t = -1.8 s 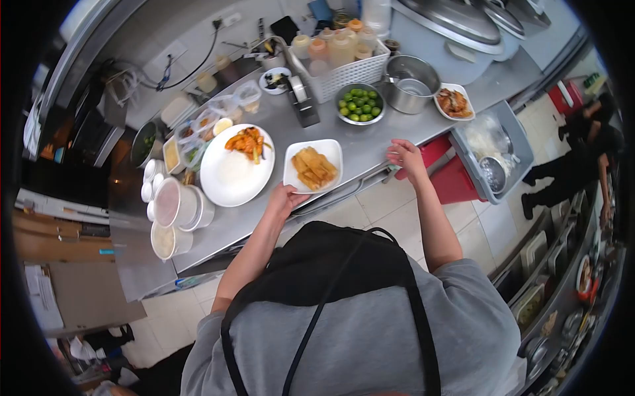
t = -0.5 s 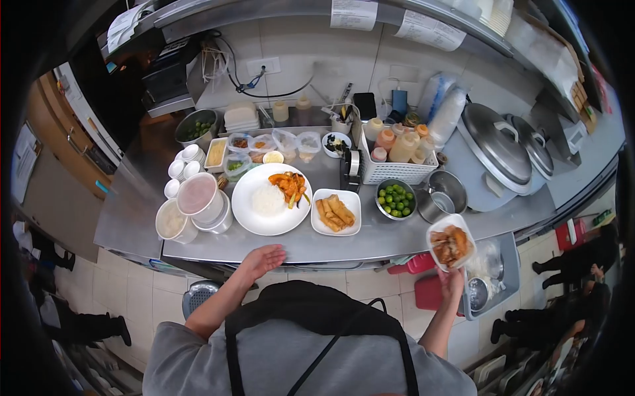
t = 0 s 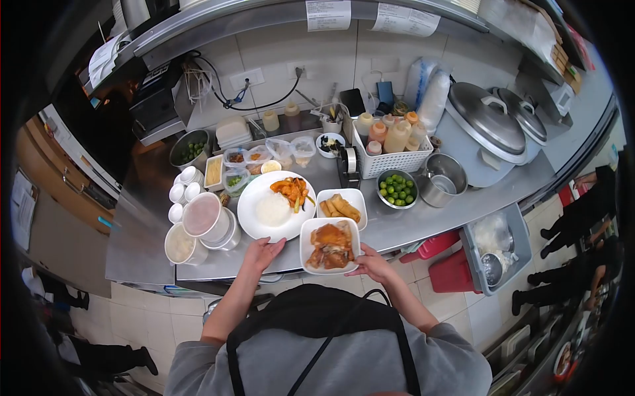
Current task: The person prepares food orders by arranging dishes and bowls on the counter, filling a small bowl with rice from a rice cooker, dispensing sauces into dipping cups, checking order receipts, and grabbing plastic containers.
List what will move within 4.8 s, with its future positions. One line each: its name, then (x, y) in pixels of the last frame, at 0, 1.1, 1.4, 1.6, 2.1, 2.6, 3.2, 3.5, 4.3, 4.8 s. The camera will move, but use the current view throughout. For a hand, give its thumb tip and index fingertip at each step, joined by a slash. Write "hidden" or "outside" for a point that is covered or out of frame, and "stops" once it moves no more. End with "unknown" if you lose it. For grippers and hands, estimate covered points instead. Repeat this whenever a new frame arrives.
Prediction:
white square dish of fried chicken: (330, 247) (253, 258) (240, 247) stops
small white rice bowl: hidden hidden hidden hidden hidden hidden (391, 279) (422, 243) (450, 179) (452, 166)
left hand: (269, 237)/(276, 236) (217, 240)/(217, 237) (219, 259)/(219, 257) (223, 261)/(222, 258) (232, 262)/(217, 244) (266, 254)/(263, 243) (354, 252)/(357, 245) (419, 242)/(415, 234) (449, 184)/(441, 175) (460, 178)/(445, 166)
right hand: (355, 261)/(348, 245) (270, 266)/(264, 254) (262, 249)/(262, 242) (299, 290)/(294, 293) (361, 240)/(364, 235) (357, 242)/(360, 237) (401, 286)/(396, 282) (441, 249)/(436, 240) (517, 234)/(517, 230) (512, 262)/(514, 262)

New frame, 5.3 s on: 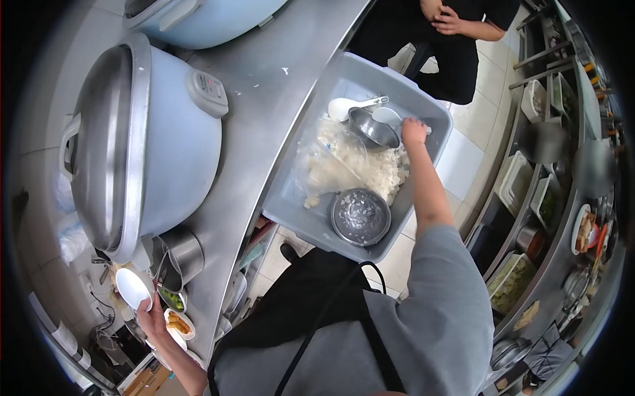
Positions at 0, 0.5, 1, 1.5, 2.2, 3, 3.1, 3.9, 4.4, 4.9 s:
small white rice bowl: (134, 288) (128, 300) (123, 298) (128, 308) (124, 300) (129, 298) (128, 303) (116, 291) (104, 289) (81, 276)
white plastic rice paddle: (395, 119) (256, 20) (70, 166) outside (85, 87) (105, 195) (98, 192) (80, 177) (106, 190) (112, 202)
large steel rice cooker lid: (101, 148) (101, 148) (98, 161) outside outside stops
left hand: (148, 299)/(141, 286) (138, 311)/(131, 296) (129, 305)/(123, 295) (133, 314)/(130, 306) (130, 307)/(127, 298) (135, 308)/(130, 293) (133, 312)/(128, 297) (122, 301)/(119, 286) (104, 300)/(102, 279) (79, 293)/(75, 269)
right hand: (406, 126)/(406, 122) (273, 59)/(269, 43) (63, 150)/(55, 153) unknown

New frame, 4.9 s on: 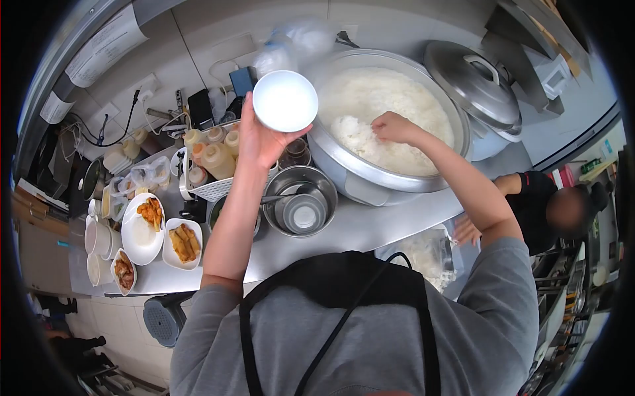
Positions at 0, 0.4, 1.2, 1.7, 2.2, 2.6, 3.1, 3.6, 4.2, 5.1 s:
small white rice bowl: (285, 101) (358, 90) (327, 81) (338, 83) (375, 87) (370, 84) (380, 94) (367, 92) (364, 91) (345, 100)
white plastic rice paddle: (363, 131) (394, 77) (384, 142) (413, 137) (422, 76) (409, 83) (425, 82) (422, 85) (448, 72) (410, 73)
left hand: (248, 94)/(281, 85) (335, 73)/(353, 75) (296, 73)/(325, 69) (310, 68)/(335, 69) (348, 74)/(373, 74) (344, 70)/(370, 69) (351, 74)/(379, 79) (341, 72)/(369, 74) (334, 73)/(366, 75) (315, 83)/(349, 81)
right hand: (379, 134)/(382, 139) (395, 86)/(391, 85) (389, 149)/(387, 146) (417, 140)/(413, 139) (421, 79)/(417, 73) (425, 106)/(400, 85) (429, 91)/(408, 78) (420, 105)/(404, 86) (420, 102)/(408, 78) (407, 95)/(381, 82)

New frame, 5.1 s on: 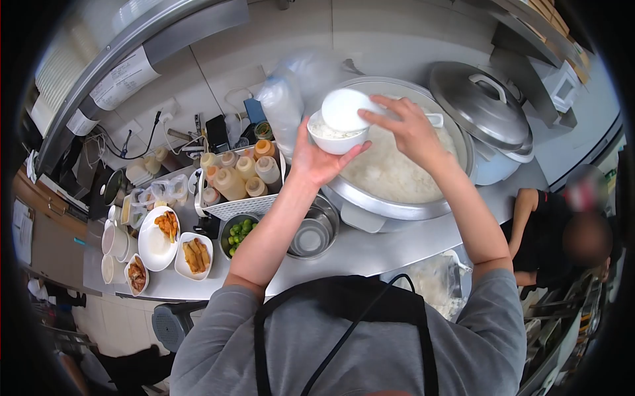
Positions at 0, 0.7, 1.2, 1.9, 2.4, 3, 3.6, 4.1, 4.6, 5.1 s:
small white rice bowl: (337, 131) (216, 195) (199, 205) (164, 298) (136, 345) (134, 363) (107, 328) (96, 285) (101, 254) (97, 248)
white plastic rice paddle: (357, 110) (487, 76) (441, 58) (396, 89) (359, 107) (306, 238) (307, 232) stops
large steel rice cooker lid: (480, 104) (477, 109) (423, 106) (390, 138) (384, 135) stops
left hand: (308, 116)/(342, 113) (191, 198)/(217, 182) (173, 213)/(198, 191) (146, 313)/(157, 284) (127, 355)/(130, 336) (129, 372)/(129, 354) (104, 338)/(108, 327) (91, 292)/(96, 286) (98, 260)/(104, 260) (97, 284)/(101, 282)
right hand: (396, 123)/(366, 113) (498, 85)/(497, 83) (459, 75)/(458, 61) (416, 101)/(414, 90) (380, 125)/(380, 101) (300, 218)/(304, 211) (142, 242)/(140, 232) (146, 284)/(151, 275) (141, 276)/(152, 273) (145, 279)/(146, 275)

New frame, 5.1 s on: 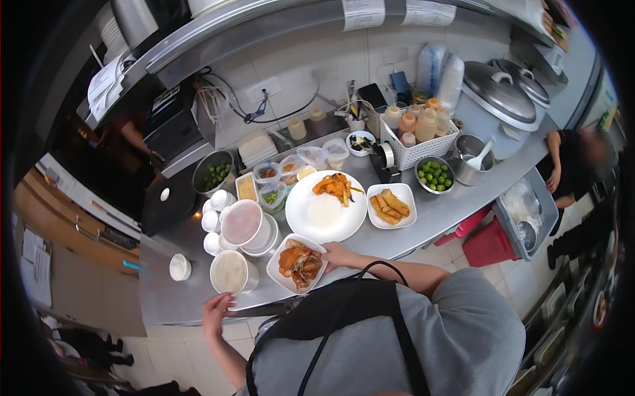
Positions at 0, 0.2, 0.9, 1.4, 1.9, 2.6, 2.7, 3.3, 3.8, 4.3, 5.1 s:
white square dish of fried chicken: (299, 263) (292, 265) (189, 314) (195, 290) (191, 279) stops
large white plate with rice and orange stir-fry: (325, 206) (325, 206) (325, 206) (325, 206) (325, 206) (323, 219) (322, 225) (321, 225) (321, 225) (322, 227) (317, 248)
green cleaning cloth: hidden hidden hidden hidden hidden hidden hidden (296, 190) (296, 190) (296, 190) (357, 169)
left hand: (226, 296)/(230, 293) (250, 277)/(253, 266) (192, 339)/(183, 331) (197, 310)/(191, 304) (187, 276)/(188, 273) (312, 249)/(313, 243) (316, 260)/(319, 257) (285, 262)/(291, 261) (291, 260)/(297, 260) (305, 255)/(309, 253) (303, 273)/(305, 272)
right hand: (323, 257)/(317, 255) (318, 249)/(311, 248) (324, 233)/(320, 229) (362, 219)/(363, 210) (365, 184)/(364, 180) (345, 155)/(350, 155) (345, 154)/(350, 152) (284, 167)/(286, 166) (305, 182)/(305, 181) (309, 190)/(307, 190) (358, 132)/(352, 133)

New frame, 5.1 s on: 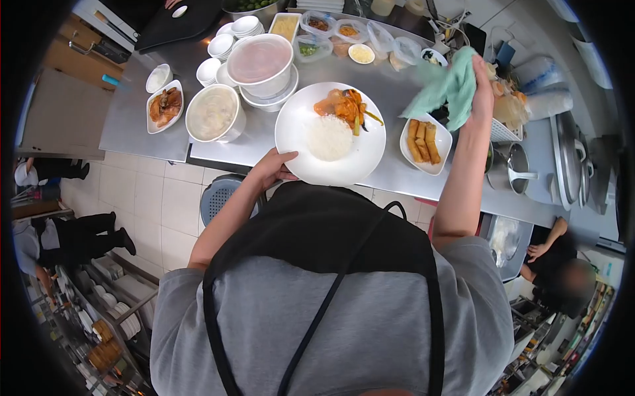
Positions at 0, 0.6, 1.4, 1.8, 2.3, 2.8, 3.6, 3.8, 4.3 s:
large white plate with rice and orange stir-fry: (330, 134) (334, 133) (349, 121) (348, 131) (160, 97) (117, 135) (127, 113) (130, 117) (130, 117)
green cleaning cloth: (443, 89) (389, 169) (398, 179) (394, 208) (367, 110) (318, 140) (328, 125) (332, 173) (480, 201)
left hand: (298, 152)/(299, 151) (299, 156)/(305, 151) (316, 145)/(321, 140) (295, 150)/(307, 141) (132, 159)/(140, 146) (117, 160)/(117, 153) (103, 145)/(103, 144) (210, 123)/(217, 114) (422, 153)/(411, 146)
right hand: (475, 60)/(466, 54) (362, 168)/(361, 159) (395, 185)/(390, 179) (398, 178)/(401, 171) (363, 112)/(378, 99) (314, 147)/(306, 129) (302, 120)/(305, 104) (319, 178)/(304, 168) (480, 205)/(491, 198)

